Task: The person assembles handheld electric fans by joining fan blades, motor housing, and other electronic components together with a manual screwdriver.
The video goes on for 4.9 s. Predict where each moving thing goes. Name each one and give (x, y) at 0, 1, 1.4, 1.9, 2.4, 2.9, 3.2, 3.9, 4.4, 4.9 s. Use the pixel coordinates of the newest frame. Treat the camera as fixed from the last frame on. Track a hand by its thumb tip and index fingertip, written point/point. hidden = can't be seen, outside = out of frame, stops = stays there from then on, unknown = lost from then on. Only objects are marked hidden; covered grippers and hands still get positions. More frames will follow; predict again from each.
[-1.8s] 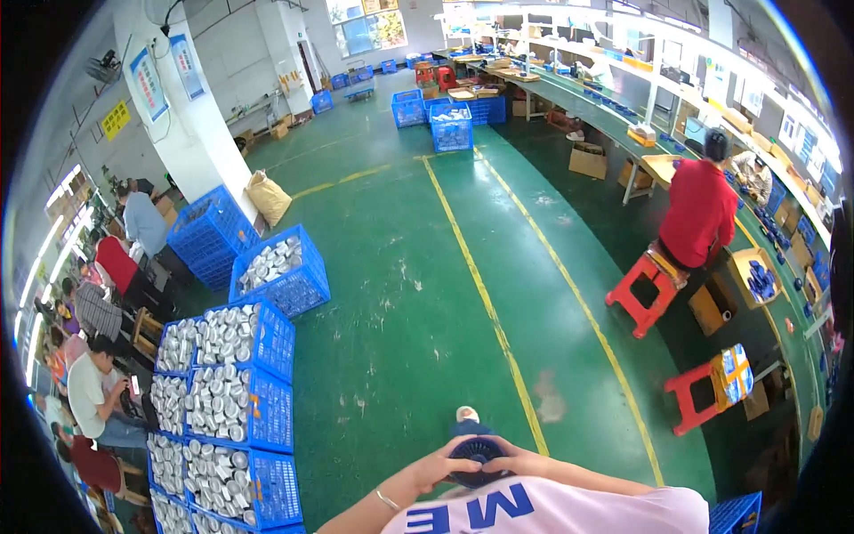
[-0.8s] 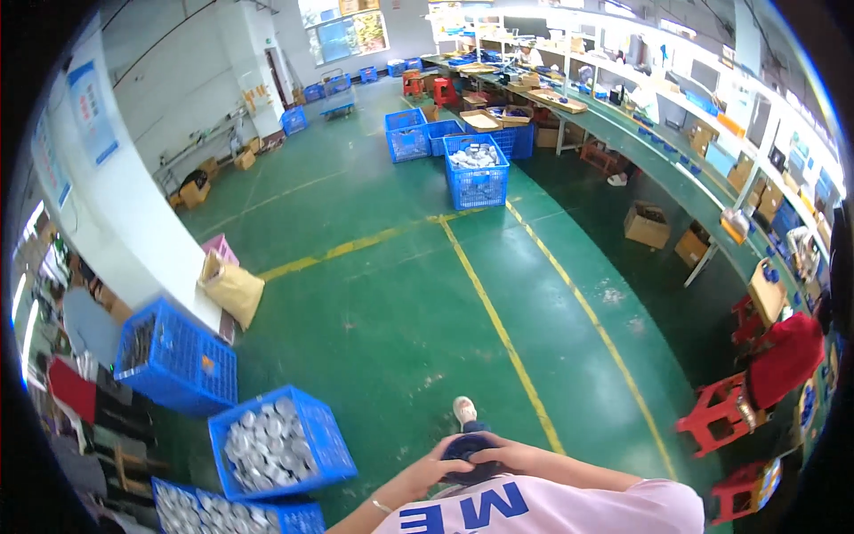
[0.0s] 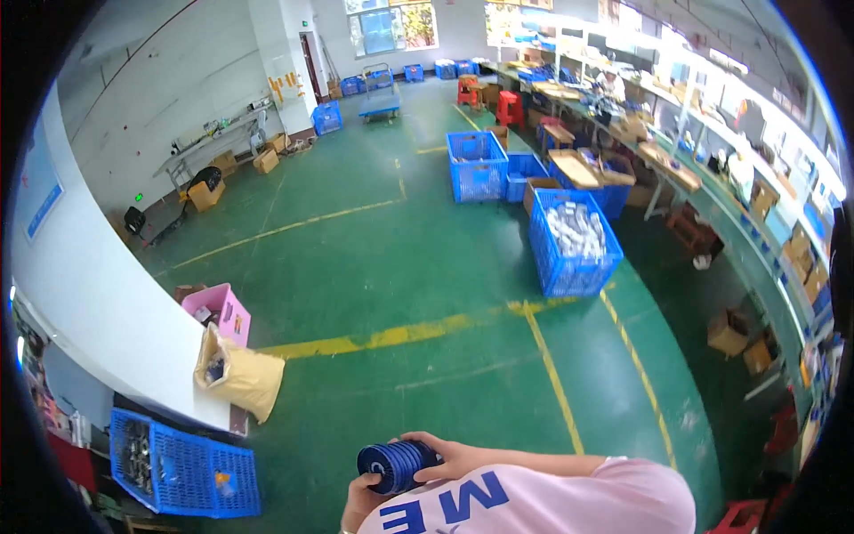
stack of blue fan grilles: (398, 465) (337, 183) (358, 129) (355, 107) (386, 83) (418, 74) (442, 74) (505, 69) (551, 85) (571, 98)
round blue fan grille: hidden hidden hidden hidden hidden hidden hidden hidden (547, 74) (563, 84)
left hand: (377, 478)/(393, 449) (323, 178)/(336, 184) (349, 123)/(366, 131) (367, 112)/(374, 117) (390, 82)/(395, 83) (416, 69)/(424, 75) (439, 70)/(446, 76) (504, 66)/(511, 74) (551, 86)/(554, 92) (576, 101)/(580, 101)
right hand: (418, 475)/(402, 439) (344, 178)/(345, 175) (366, 128)/(371, 123) (368, 98)/(368, 93) (391, 82)/(397, 77) (420, 71)/(427, 72) (442, 72)/(449, 78) (501, 72)/(511, 74) (546, 79)/(552, 85) (556, 94)/(560, 102)

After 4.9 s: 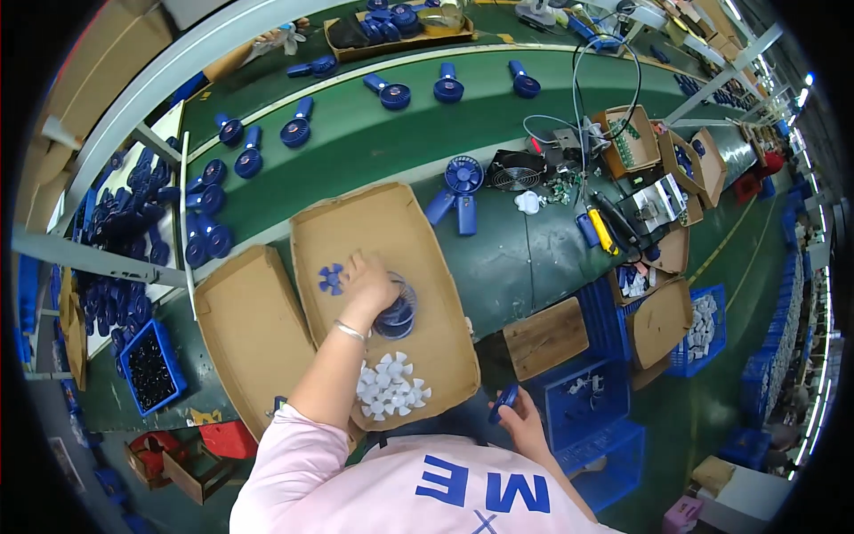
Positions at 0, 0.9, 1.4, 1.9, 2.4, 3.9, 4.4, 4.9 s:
round blue fan grille: (504, 403) (537, 204) (495, 213) (473, 246) (408, 262) (352, 159) stops
round blue fan grille: hidden (383, 256) (383, 256) (383, 256) (383, 256) (472, 235) (476, 268) (468, 280)
blue handheld fan: (466, 200) (491, 254) (482, 260) (464, 280) (413, 285) (339, 168) stops
blue handheld fan: (446, 198) (446, 198) (446, 198) (446, 198) (446, 198) (439, 288) (467, 309) (466, 309)
left hand: (393, 286)/(376, 260) (498, 278)/(467, 257) (497, 277)/(454, 257) (475, 277)/(445, 278) (386, 269)/(400, 285) (455, 304)/(426, 275) (485, 335)/(437, 281) (473, 291)/(437, 291)
right hand: (498, 411)/(511, 386) (512, 259)/(520, 202) (484, 271)/(488, 203) (491, 256)/(481, 213) (413, 283)/(404, 297) (473, 256)/(455, 191) (487, 309)/(449, 242) (477, 295)/(454, 230)

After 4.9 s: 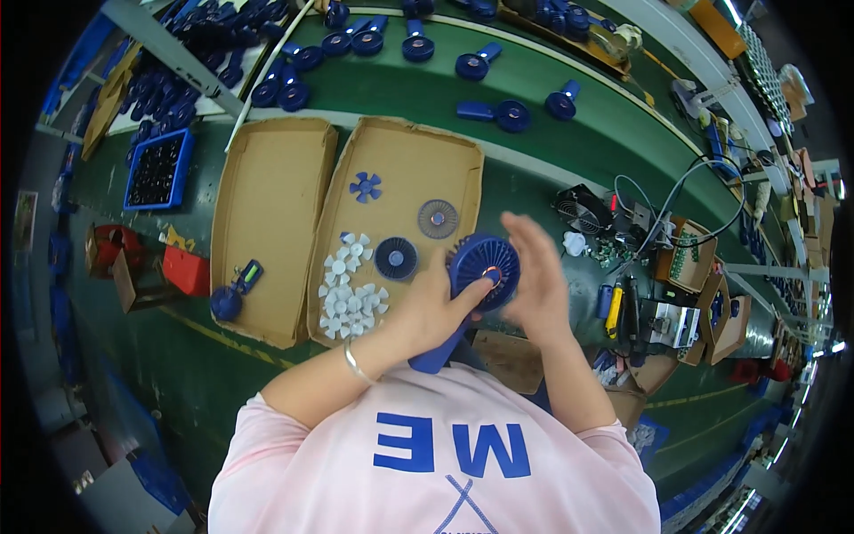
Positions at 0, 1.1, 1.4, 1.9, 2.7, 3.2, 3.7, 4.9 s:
round blue fan grille: (486, 271) (600, 149) stops
blue handheld fan: (467, 294) (588, 144) stops
blue fan with open handle and exposed battery: (233, 294) (239, 295) (233, 291) (352, 241) (517, 376) (615, 401) (626, 445) (557, 463)
left hand: (490, 285)/(459, 264) (247, 282)/(252, 291) (240, 274)/(247, 268) (346, 298)/(346, 296) (474, 347)/(452, 283) (537, 359)/(530, 309) (534, 342)/(539, 320) (515, 395)/(518, 386)
right hand: (495, 291)/(512, 224) (463, 196)/(455, 198) (347, 308)/(345, 312) (448, 207)/(398, 201) (482, 356)/(496, 300) (559, 381)/(572, 355) (585, 410)/(611, 408) (527, 407)/(536, 406)

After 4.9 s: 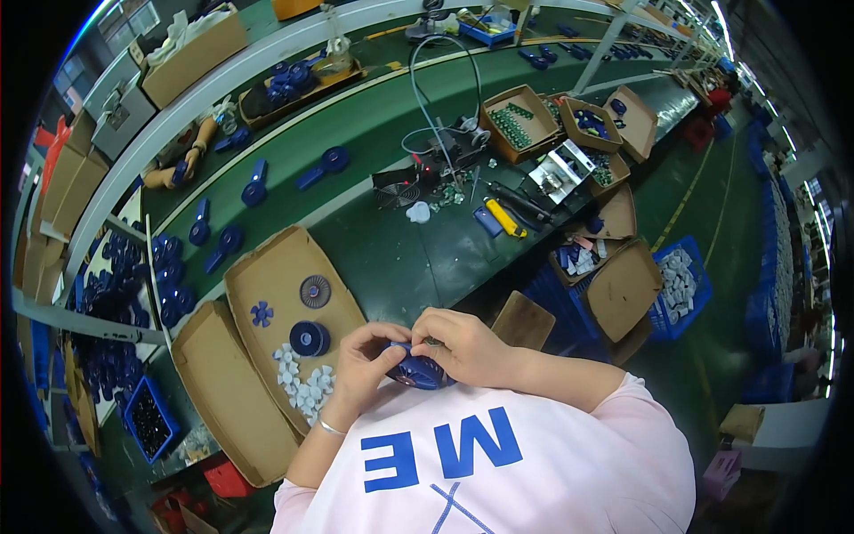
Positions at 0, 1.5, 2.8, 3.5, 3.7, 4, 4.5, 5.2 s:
blue fan with open handle and exposed battery: (419, 366) (448, 382) (440, 351) (474, 344) (487, 343) (512, 345) (571, 339) (629, 340)
left hand: (404, 350)/(403, 343) (443, 328)/(445, 340) (422, 354)/(427, 353) (453, 353)/(460, 355) (466, 353)/(472, 355) (491, 354)/(495, 357) (553, 349)/(554, 351) (618, 345)/(617, 348)
right hand: (419, 350)/(422, 343) (461, 366)/(457, 361) (440, 359)/(441, 352) (476, 358)/(478, 350) (488, 358)/(489, 352) (511, 362)/(513, 356) (571, 355)/(574, 349) (629, 350)/(632, 347)

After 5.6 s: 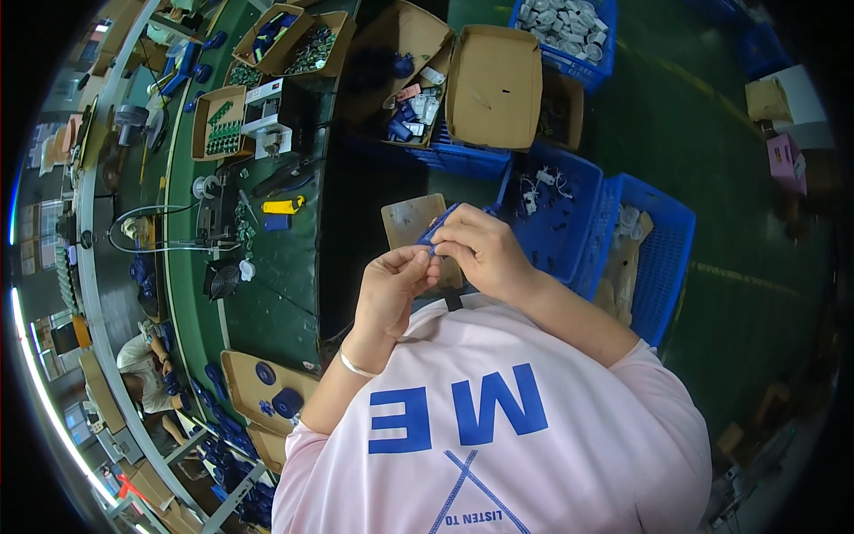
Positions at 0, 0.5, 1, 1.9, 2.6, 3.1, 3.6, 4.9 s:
blue fan with open handle and exposed battery: (436, 230) (430, 231) (362, 265) (330, 264) (336, 202) (353, 193) (380, 122) (380, 67)
left hand: (425, 252)/(433, 253) (387, 260)/(407, 273) (271, 303)/(282, 293) (223, 302)/(229, 284) (226, 171)/(230, 174) (247, 162)/(255, 167) (316, 199)/(332, 199) (444, 246)/(448, 250)
right hand: (443, 246)/(442, 239) (409, 271)/(409, 266) (358, 327)/(361, 315) (297, 286)/(288, 270) (300, 130)/(291, 107) (303, 115)/(292, 95) (309, 81)/(305, 71) (513, 379)/(513, 384)

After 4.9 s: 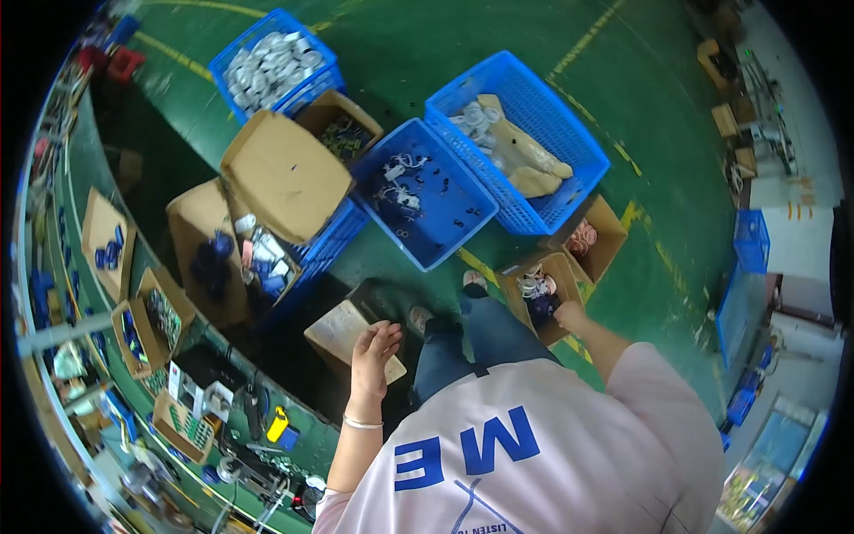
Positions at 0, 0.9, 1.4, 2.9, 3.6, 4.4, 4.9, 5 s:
blue slotted crate with white fans and paper liner: (518, 140) (520, 135) (499, 98) (485, 73) stops
blue plastic tub with wired parts: (422, 192) (422, 192) (422, 192) (492, 203) (554, 232) (555, 222) stops
left hand: (381, 328)/(389, 325) (485, 252)/(483, 258) (496, 250)/(495, 257) (424, 272)/(421, 279) (438, 263)/(433, 269) (453, 223)/(454, 232) (337, 198)/(344, 202) (343, 211)/(350, 215)
right hand: (556, 313)/(560, 315) (536, 247)/(546, 244) (548, 161)/(550, 161) (496, 271)/(491, 274) (521, 286)/(515, 288) (517, 281)/(519, 282) (392, 143)/(391, 148) (359, 147)/(361, 150)

